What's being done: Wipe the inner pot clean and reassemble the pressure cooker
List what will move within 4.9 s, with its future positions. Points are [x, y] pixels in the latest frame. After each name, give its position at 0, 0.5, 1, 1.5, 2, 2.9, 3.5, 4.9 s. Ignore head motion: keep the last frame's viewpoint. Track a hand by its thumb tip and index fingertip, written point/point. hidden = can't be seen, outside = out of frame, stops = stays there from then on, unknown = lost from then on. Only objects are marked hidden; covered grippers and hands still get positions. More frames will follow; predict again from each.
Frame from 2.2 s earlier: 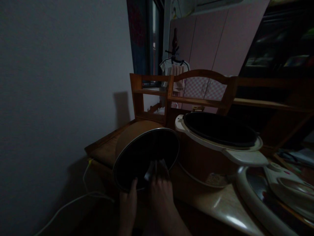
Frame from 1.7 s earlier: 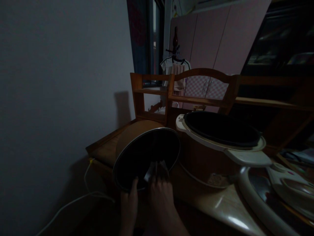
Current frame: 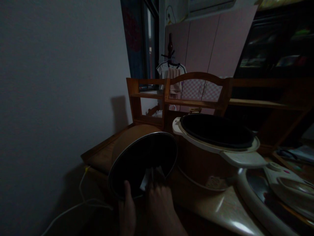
white paper wipe: [150, 177] [147, 179] [143, 182] [137, 184] [159, 171] [156, 172] [154, 174] [143, 179]
left hand: [125, 182]/[127, 183] [125, 182]/[126, 182] [127, 183]/[129, 185] [125, 185]/[133, 193] [124, 184]/[131, 190] [123, 184]/[130, 185] stops

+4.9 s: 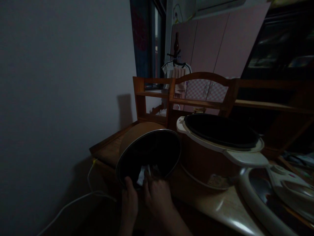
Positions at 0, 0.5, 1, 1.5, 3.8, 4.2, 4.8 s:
copper-colored inner pot with black interior: [149, 156] [150, 156] [150, 156] [151, 155] [151, 154] [149, 155] [142, 154]
white paper wipe: [146, 174] [158, 146] [146, 161] [131, 163] [153, 145] [147, 140] [126, 151]
right hand: [148, 179]/[147, 168] [153, 153]/[160, 141] [141, 172]/[140, 169] [128, 174]/[129, 167] [151, 153]/[150, 141] [145, 145]/[144, 134] [132, 160]/[126, 149]

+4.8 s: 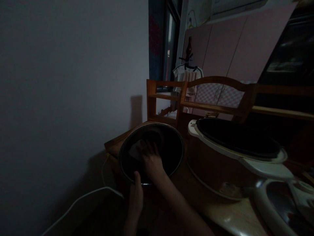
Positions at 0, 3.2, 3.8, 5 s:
white paper wipe: [138, 149] [156, 163] [156, 165] [157, 170]
right hand: [143, 158]/[138, 147] [153, 173]/[153, 162] [152, 179]/[153, 168] [154, 187]/[151, 170]

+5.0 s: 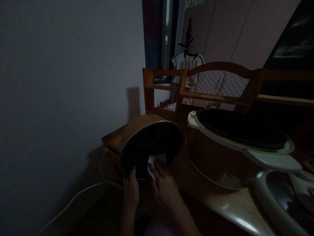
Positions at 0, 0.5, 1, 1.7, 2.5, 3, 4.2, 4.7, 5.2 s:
white paper wipe: [156, 163] [140, 162] [139, 163] [146, 160] [145, 166] [146, 166] [149, 165] stops
left hand: [132, 172]/[134, 166] [132, 165]/[137, 162] stops
right hand: [153, 179]/[150, 163] [141, 172]/[133, 164] [151, 167]/[139, 169] [147, 171]/[141, 164] [153, 163]/[147, 160] [154, 166]/[148, 159] unknown

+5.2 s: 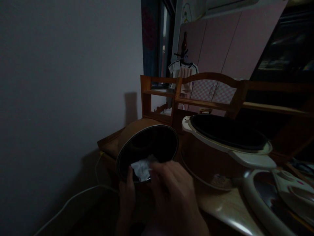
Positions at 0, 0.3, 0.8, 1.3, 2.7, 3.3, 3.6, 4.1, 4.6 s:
right hand: [155, 178]/[149, 168] [141, 173]/[140, 159] [142, 174]/[142, 164] [141, 181]/[143, 168] [144, 178]/[147, 165] [144, 178]/[146, 164] stops

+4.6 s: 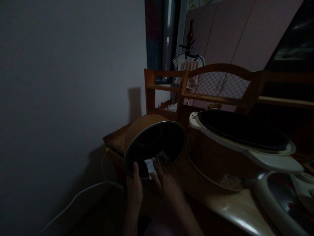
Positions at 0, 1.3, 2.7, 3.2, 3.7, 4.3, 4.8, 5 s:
white paper wipe: [154, 164] [154, 164] [152, 164] [155, 166] [156, 167] [153, 165] [141, 163] [140, 164]
left hand: [135, 163]/[137, 159] [135, 163]/[135, 160] [135, 164]/[138, 161] [135, 163]/[136, 160] [135, 163]/[136, 159] [135, 163]/[139, 161] [135, 164]/[142, 164] [134, 165]/[141, 164]
right hand: [152, 174]/[154, 161] [152, 176]/[157, 158] [147, 176]/[150, 161] [155, 183]/[155, 164] [165, 177]/[157, 163] [150, 179]/[152, 162] [141, 176]/[137, 163] [139, 177]/[135, 164]

